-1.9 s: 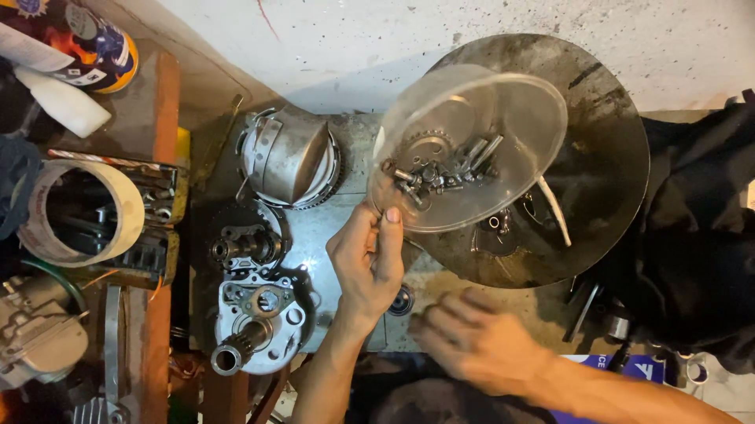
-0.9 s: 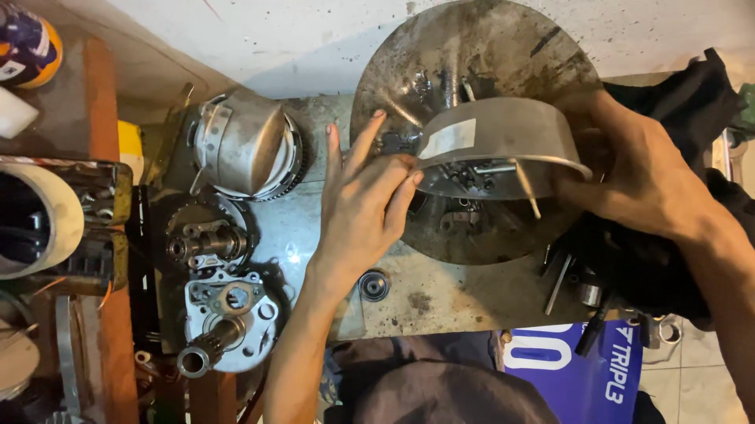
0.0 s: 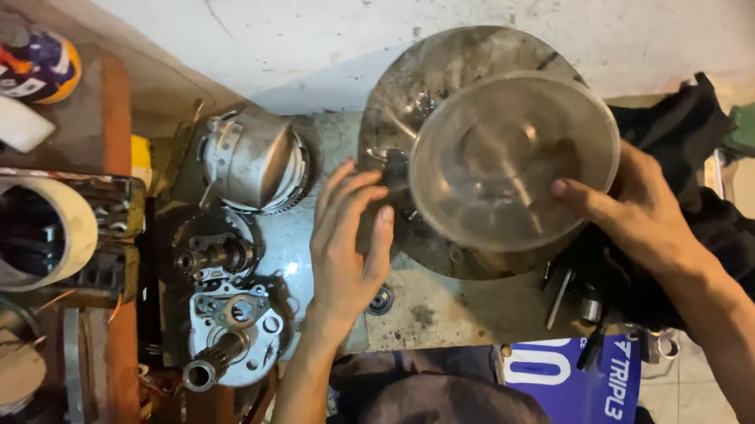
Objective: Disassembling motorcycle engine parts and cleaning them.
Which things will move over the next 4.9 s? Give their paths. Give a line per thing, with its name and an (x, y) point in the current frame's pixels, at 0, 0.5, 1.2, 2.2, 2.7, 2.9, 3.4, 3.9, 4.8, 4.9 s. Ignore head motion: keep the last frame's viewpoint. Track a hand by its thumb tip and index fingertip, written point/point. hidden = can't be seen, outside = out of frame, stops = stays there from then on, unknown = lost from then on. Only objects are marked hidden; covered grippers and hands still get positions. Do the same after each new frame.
clear plastic bowl: (514, 163) (318, 214) (334, 252) (333, 244) stops
large round dark oily pan: (481, 152) (481, 152) (481, 152) (552, 155) (556, 155) (557, 156) (557, 159) (547, 162) (554, 164) (553, 164)
small toothed sprocket with holes: hidden (491, 228) (491, 228) (491, 228) (497, 212) (500, 203) (511, 176) (484, 173) (467, 188) (467, 188)
bunch of small nuts and bolts: (467, 200) (460, 212) (460, 212) (460, 212) (479, 247) (486, 249) (502, 252) (444, 233) (468, 245) (471, 247)
left hand: (382, 209)/(379, 193) (266, 310)/(259, 308) (300, 302)/(293, 315) (486, 306)/(476, 255) (480, 305)/(476, 245) (475, 306)/(469, 243) (472, 318)/(456, 324) (467, 321)/(459, 252) (475, 324)/(471, 285) (472, 325)/(471, 286)
right hand: (553, 194)/(560, 142) (499, 200)/(489, 142) (519, 300)/(503, 275) (513, 283)/(516, 223) (501, 280)/(495, 242) (516, 272)/(496, 226) (540, 181)/(531, 157) (501, 265)/(443, 236) (482, 305)/(438, 263) (486, 297)/(444, 251)

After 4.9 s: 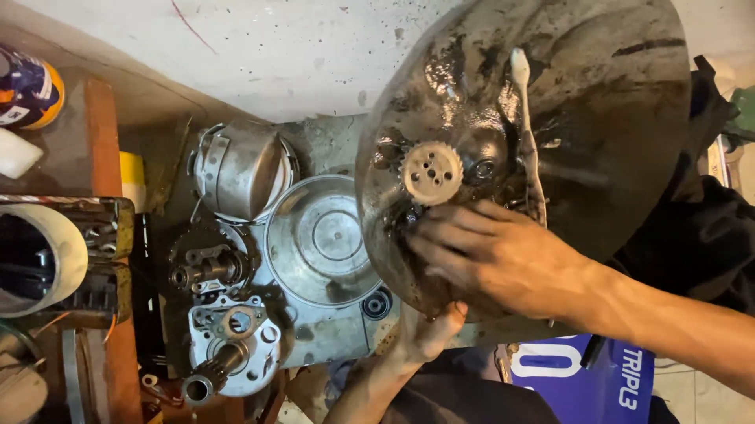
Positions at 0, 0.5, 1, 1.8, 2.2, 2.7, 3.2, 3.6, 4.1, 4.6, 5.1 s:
large round dark oily pan: (519, 144) (501, 131) (499, 124) (486, 116) (488, 119) (454, 125) (464, 129) (465, 130) (457, 134) (447, 134) (460, 129)
bunch of small nuts and bolts: (440, 233) (455, 239) (444, 246) (424, 237) (418, 232) (403, 232) (410, 235) (415, 238) (408, 237) (400, 236) (418, 239)
left hand: (457, 311)/(455, 273) (446, 300)/(442, 272) (438, 299)/(439, 289) (428, 284)/(431, 244) (425, 287)/(430, 253) (411, 288)/(408, 277) (416, 296)/(419, 272) (416, 302)/(420, 289) (418, 303)/(415, 306) (419, 296)/(420, 291) (419, 300)/(419, 284)
right hand: (465, 282)/(419, 240) (485, 287)/(459, 225) (469, 292)/(430, 239) (482, 251)/(445, 216) (456, 242)/(435, 203) (476, 260)/(429, 207) (453, 264)/(417, 220) (451, 278)/(414, 237) (450, 259)/(423, 225) (453, 279)/(427, 226) (451, 282)/(430, 237)

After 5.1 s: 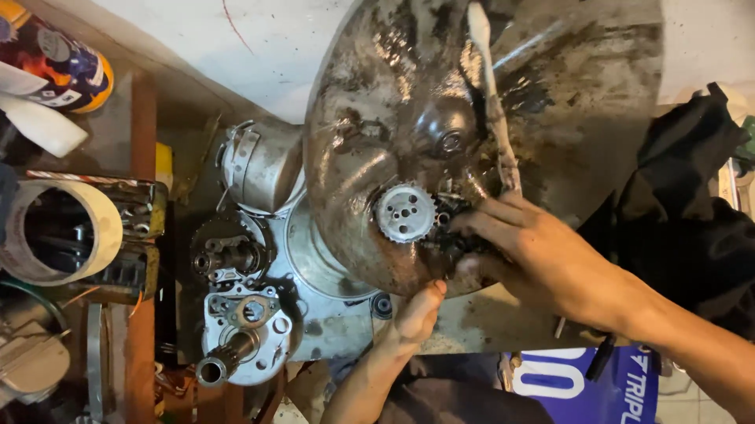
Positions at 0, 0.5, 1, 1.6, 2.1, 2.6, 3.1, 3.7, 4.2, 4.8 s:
large round dark oily pan: (481, 124) (498, 132) (498, 126) (497, 122) (472, 116) (458, 115) (473, 115) (471, 115) (495, 116) (500, 130)
white toothbrush: (494, 104) (494, 104) (494, 104) (625, 76) (595, 197) (479, 220) (499, 222) (471, 237) (517, 229) (481, 205)
left hand: (431, 295)/(432, 279) (429, 295)/(430, 256) (426, 290)/(428, 258) (418, 287)/(415, 292) (416, 289)/(417, 297) (424, 283)/(425, 265) (425, 286)/(425, 281) (424, 285)/(422, 290) (433, 283)/(432, 278) (434, 261)/(436, 237)
right hand: (472, 274)/(453, 228) (490, 263)/(451, 213) (506, 266)/(493, 209) (586, 176)/(611, 108) (616, 256)/(615, 194) (534, 295)/(505, 225) (562, 297)/(522, 229) (538, 306)/(499, 241) (562, 275)/(544, 227) (498, 236)/(507, 214)

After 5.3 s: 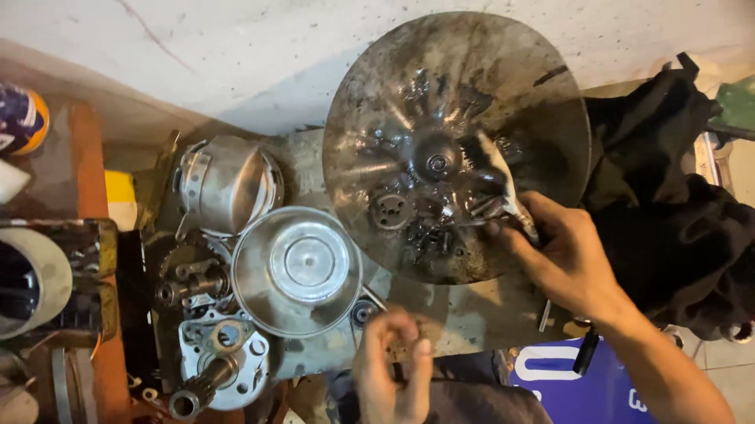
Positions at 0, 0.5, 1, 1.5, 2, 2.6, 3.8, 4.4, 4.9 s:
white toothbrush: (510, 191) (513, 211) (505, 230) (509, 235) (491, 226) (482, 247) (484, 261) (502, 280) (487, 271)
small metal rocker arm: (486, 212) (465, 236) (428, 231) (423, 231) (420, 231) (435, 236) (435, 239) (428, 239) (427, 247)
left hand: (425, 336)/(404, 306) (459, 244)/(454, 216) (431, 243)/(430, 213) (419, 230)/(407, 210) (420, 236)/(417, 219) (423, 242)/(424, 226) (433, 245)/(428, 231) (426, 246)/(417, 243) (432, 251)/(423, 254)
right hand: (499, 234)/(494, 214) (469, 251)/(472, 234) (552, 276)/(532, 231) (556, 286)/(531, 230) (551, 284)/(524, 233) (517, 295)/(504, 257) (523, 307)/(516, 274) (539, 311)/(529, 283) (534, 298)/(523, 276)

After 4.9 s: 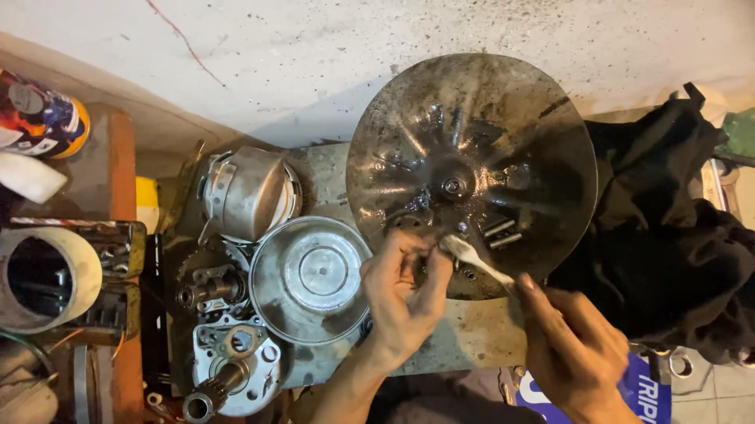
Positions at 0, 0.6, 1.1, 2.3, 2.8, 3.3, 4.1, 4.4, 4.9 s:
white toothbrush: (491, 271) (526, 243) (484, 208) (471, 250) (521, 265) (499, 246) (509, 266) (504, 257) (492, 264)
small metal rocker arm: (434, 244) (459, 244) (455, 241) (434, 251) (433, 236) (442, 251) (422, 235) (426, 233) (434, 241)
left hand: (438, 248)/(430, 251) (451, 248)/(445, 245) (449, 249)/(449, 247) (439, 251)/(437, 243) (427, 246)/(426, 230) (441, 252)/(440, 234) (414, 231)/(431, 250) (416, 239)/(435, 259) (428, 243)/(447, 252)
right hand: (536, 299)/(527, 276) (518, 274)/(526, 243) (495, 253)/(501, 212) (524, 301)/(499, 250) (549, 310)/(540, 266) (538, 303)/(521, 250) (548, 307)/(531, 265) (555, 307)/(534, 263) (520, 298)/(514, 261)

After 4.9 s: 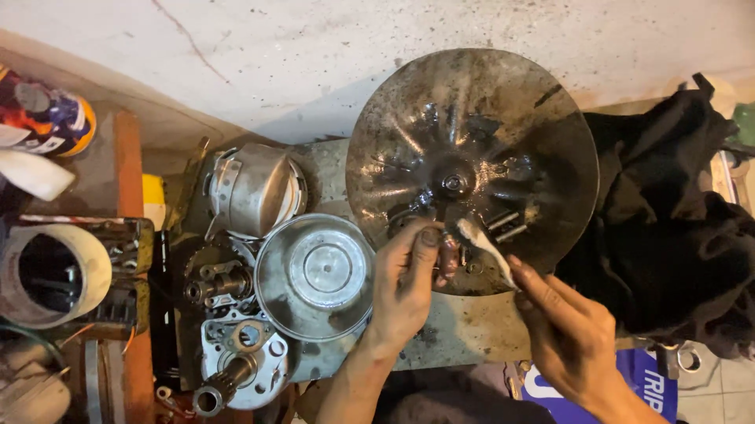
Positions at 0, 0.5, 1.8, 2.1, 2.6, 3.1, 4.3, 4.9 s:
white toothbrush: (497, 256) (523, 234) (509, 266) (499, 237) (492, 260) (485, 257) (513, 233) (526, 223)
small metal rocker arm: (439, 233) (336, 322) (336, 322) (336, 322) (336, 322) (336, 322) hidden hidden
small metal rocker arm: hidden (477, 249) (457, 233) (447, 243) (441, 243) (441, 246) (316, 278) (336, 283)
left hand: (432, 236)/(451, 245) (468, 269)/(466, 257) (440, 253)/(440, 226) (448, 253)/(438, 242) (438, 256)/(426, 246) (438, 262)/(442, 249) (317, 286)/(309, 266) (331, 290)/(326, 273)
right hand: (525, 290)/(518, 252) (504, 273)/(499, 262) (553, 281)/(545, 249) (539, 272)/(532, 235) (538, 282)/(530, 252) (517, 281)/(511, 254) (544, 257)/(536, 238) (554, 244)/(548, 224)

